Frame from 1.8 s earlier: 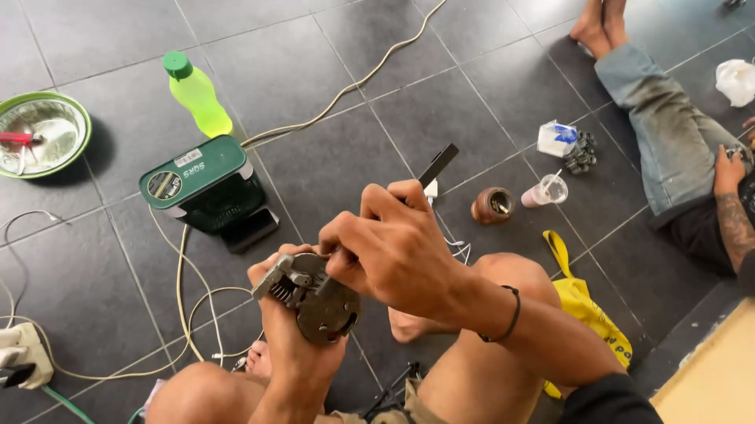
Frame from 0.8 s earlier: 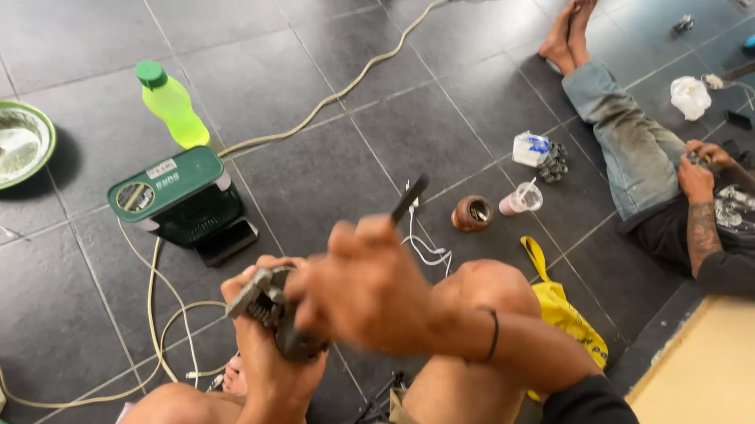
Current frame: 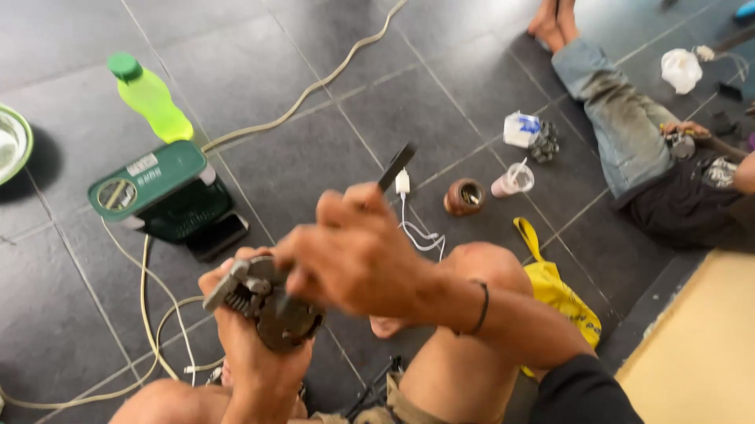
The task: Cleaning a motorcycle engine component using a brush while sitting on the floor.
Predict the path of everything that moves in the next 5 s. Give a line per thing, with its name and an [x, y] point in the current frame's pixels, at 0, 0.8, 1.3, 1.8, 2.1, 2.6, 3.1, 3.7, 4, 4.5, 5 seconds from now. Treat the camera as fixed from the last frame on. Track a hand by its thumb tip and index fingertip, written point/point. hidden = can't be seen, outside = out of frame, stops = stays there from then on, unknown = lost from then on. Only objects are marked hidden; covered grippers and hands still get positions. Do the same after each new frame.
round metal engine component with spring: [269, 302] [266, 306] [265, 309] [245, 310] [245, 308] [262, 291] [253, 292] [243, 298] [253, 293] stops
black long-handled brush: [343, 227] [342, 233] [336, 250] [318, 291] [326, 260] [320, 270] [318, 276] [318, 261] [320, 250] [310, 264] [310, 282]
left hand: [230, 262]/[252, 263] [228, 267]/[247, 265] [228, 269]/[253, 269] [221, 266]/[247, 261] [223, 269]/[254, 264] [235, 260]/[257, 262] [224, 260]/[242, 258] [196, 266]/[225, 263] [203, 265]/[235, 257] [214, 264]/[245, 256] [219, 267]/[251, 264]
right hand: [281, 265]/[290, 265] [278, 274]/[285, 274] [270, 295]/[273, 286] [253, 346]/[254, 335] [264, 288]/[270, 304] [274, 324]/[261, 327] [265, 316]/[269, 320] [265, 329]/[276, 299] [264, 291]/[279, 275] [255, 309]/[265, 300] [247, 328]/[264, 320]

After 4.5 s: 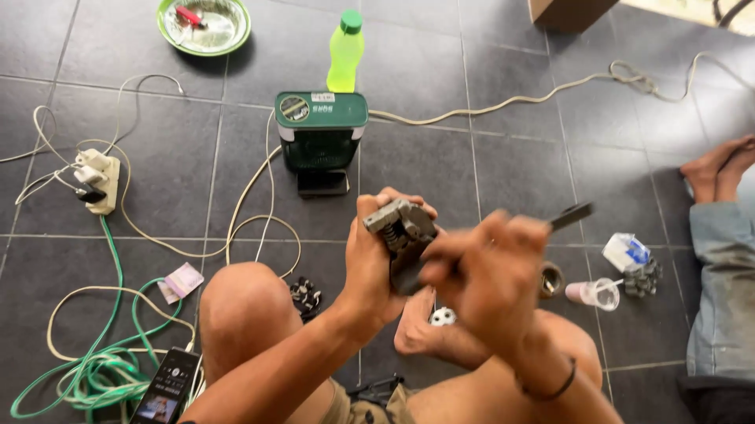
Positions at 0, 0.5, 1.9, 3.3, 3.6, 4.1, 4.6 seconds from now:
round metal engine component with spring: [405, 240] [404, 240] [387, 242] [401, 263] [402, 266] [394, 264] [391, 258]
black long-handled brush: [492, 245] [484, 258] [479, 248] [530, 238] [524, 241] [520, 242] [515, 249]
left hand: [386, 201]/[414, 209] [387, 205]/[412, 218] [383, 206]/[403, 216] [393, 221]/[408, 226] [385, 217]/[410, 232] [382, 221]/[398, 226] [379, 213]/[402, 225]
right hand: [427, 252]/[430, 251] [416, 262]/[420, 265] [411, 251]/[415, 254] [487, 223]/[480, 231] [478, 234]/[475, 236] [468, 232]/[464, 239] [460, 242]/[452, 240]

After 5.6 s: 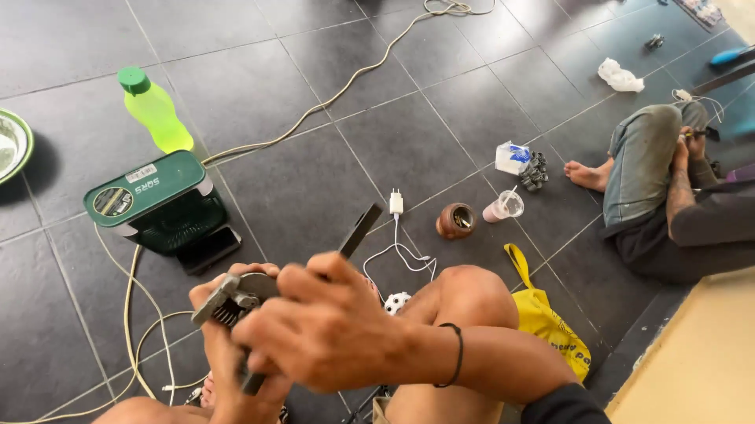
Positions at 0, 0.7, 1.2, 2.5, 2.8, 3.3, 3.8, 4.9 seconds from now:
round metal engine component with spring: [238, 306] [246, 318] [232, 321] [213, 319] [219, 321] [200, 322] [211, 313] [226, 318]
black long-handled brush: [311, 298] [337, 245] [336, 245] [317, 265] [324, 247] [310, 274] [308, 289] [316, 272]
left hand: [221, 279]/[256, 279] [206, 282]/[236, 275] [200, 286]/[200, 288] [170, 288]/[201, 280] [188, 296]/[179, 307] [220, 310]/[174, 310] [186, 290]/[212, 284] [197, 290]/[218, 280]
right hand: [244, 358]/[254, 331] [274, 266]/[277, 273] [264, 272]/[270, 277] [247, 303]/[254, 299] [251, 280]/[261, 279] [241, 325]/[243, 307] [240, 341]/[252, 329] [245, 316]/[248, 305]

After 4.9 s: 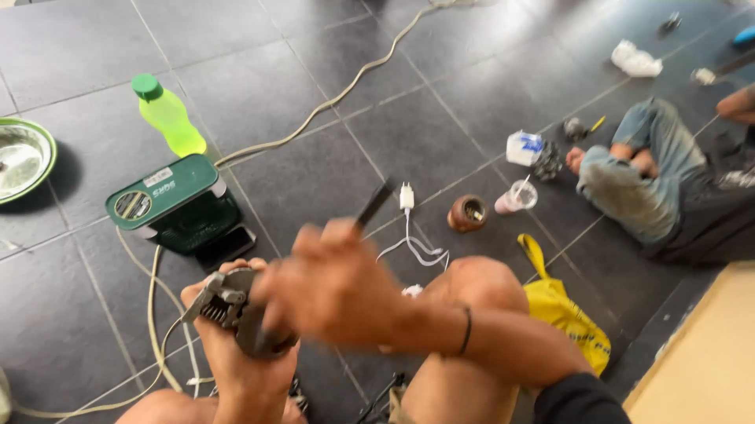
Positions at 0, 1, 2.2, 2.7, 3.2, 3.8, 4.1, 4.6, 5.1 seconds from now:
round metal engine component with spring: [239, 307] [224, 302] [247, 296] [249, 295] [263, 293] [243, 300] [212, 315] [232, 332] [236, 367]
black long-handled brush: [326, 261] [313, 286] [303, 247] [309, 226] [314, 222] [328, 220] [339, 293] [342, 283] [335, 294]
left hand: [211, 280]/[231, 271] [196, 280]/[227, 273] [200, 269]/[225, 256] [198, 270]/[228, 259] [212, 265]/[240, 258] [186, 271]/[226, 255] [153, 302]/[167, 279] [120, 377]/[190, 308] outside/[193, 320]
right hand: [258, 304]/[261, 293] [247, 331]/[254, 332] [245, 289]/[266, 267] [267, 237]/[261, 248] [263, 233]/[263, 244] [295, 212]/[295, 219] [287, 338]/[268, 272] [269, 388]/[301, 293] [246, 416]/[293, 334]

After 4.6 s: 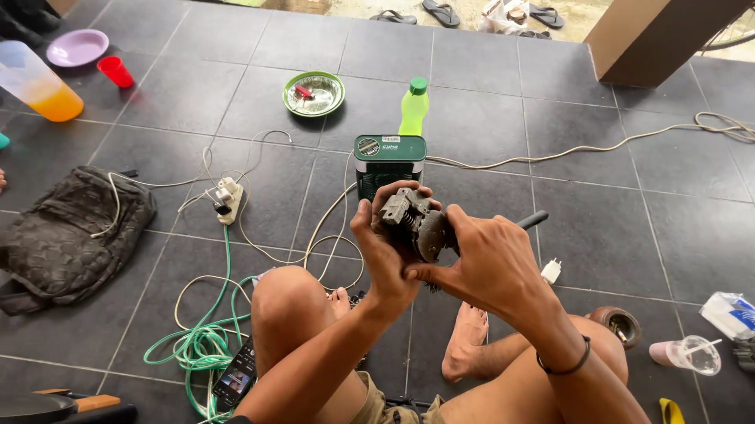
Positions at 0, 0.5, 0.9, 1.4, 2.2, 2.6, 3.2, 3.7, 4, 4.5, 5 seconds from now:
round metal engine component with spring: [414, 224] [411, 236] [380, 220] [380, 223] [390, 237] stops
black long-handled brush: [488, 247] [487, 241] [445, 218] [444, 217] [449, 219] [449, 218] [449, 227] stops
left hand: [365, 199]/[413, 190] [371, 222]/[406, 200] [338, 193]/[376, 187] [352, 196]/[380, 196] [373, 205]/[397, 212] [369, 202]/[395, 210] stops
right hand: [403, 277]/[455, 239] [394, 270]/[445, 249] [364, 254]/[410, 231] [371, 260]/[412, 229] [385, 265]/[417, 238] [378, 261]/[416, 237] [372, 263]/[418, 242] [368, 266]/[421, 244] [368, 267]/[421, 243] [368, 269]/[421, 244] [372, 263]/[421, 242]

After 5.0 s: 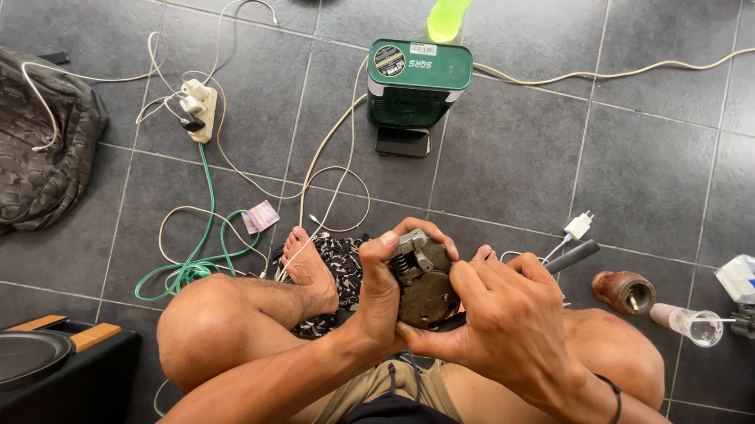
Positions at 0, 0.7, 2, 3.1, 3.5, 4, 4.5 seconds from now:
round metal engine component with spring: [423, 279] [426, 276] [419, 273] [417, 267] [425, 269] [426, 271] [411, 268]
black long-handled brush: [519, 285] [522, 283] [519, 279] [518, 295] [561, 264] [503, 305] [493, 293]
left hand: [394, 232]/[435, 244] [395, 229]/[435, 236] [386, 220]/[434, 231] [409, 199]/[452, 232] [407, 208]/[453, 228] [401, 213]/[451, 245] [385, 223]/[431, 238]
right hand: [399, 311]/[471, 300] [396, 317]/[479, 301] [390, 320]/[471, 296] [414, 351]/[474, 309] [503, 261]/[517, 268] [431, 311]/[436, 303] [429, 294]/[436, 298]

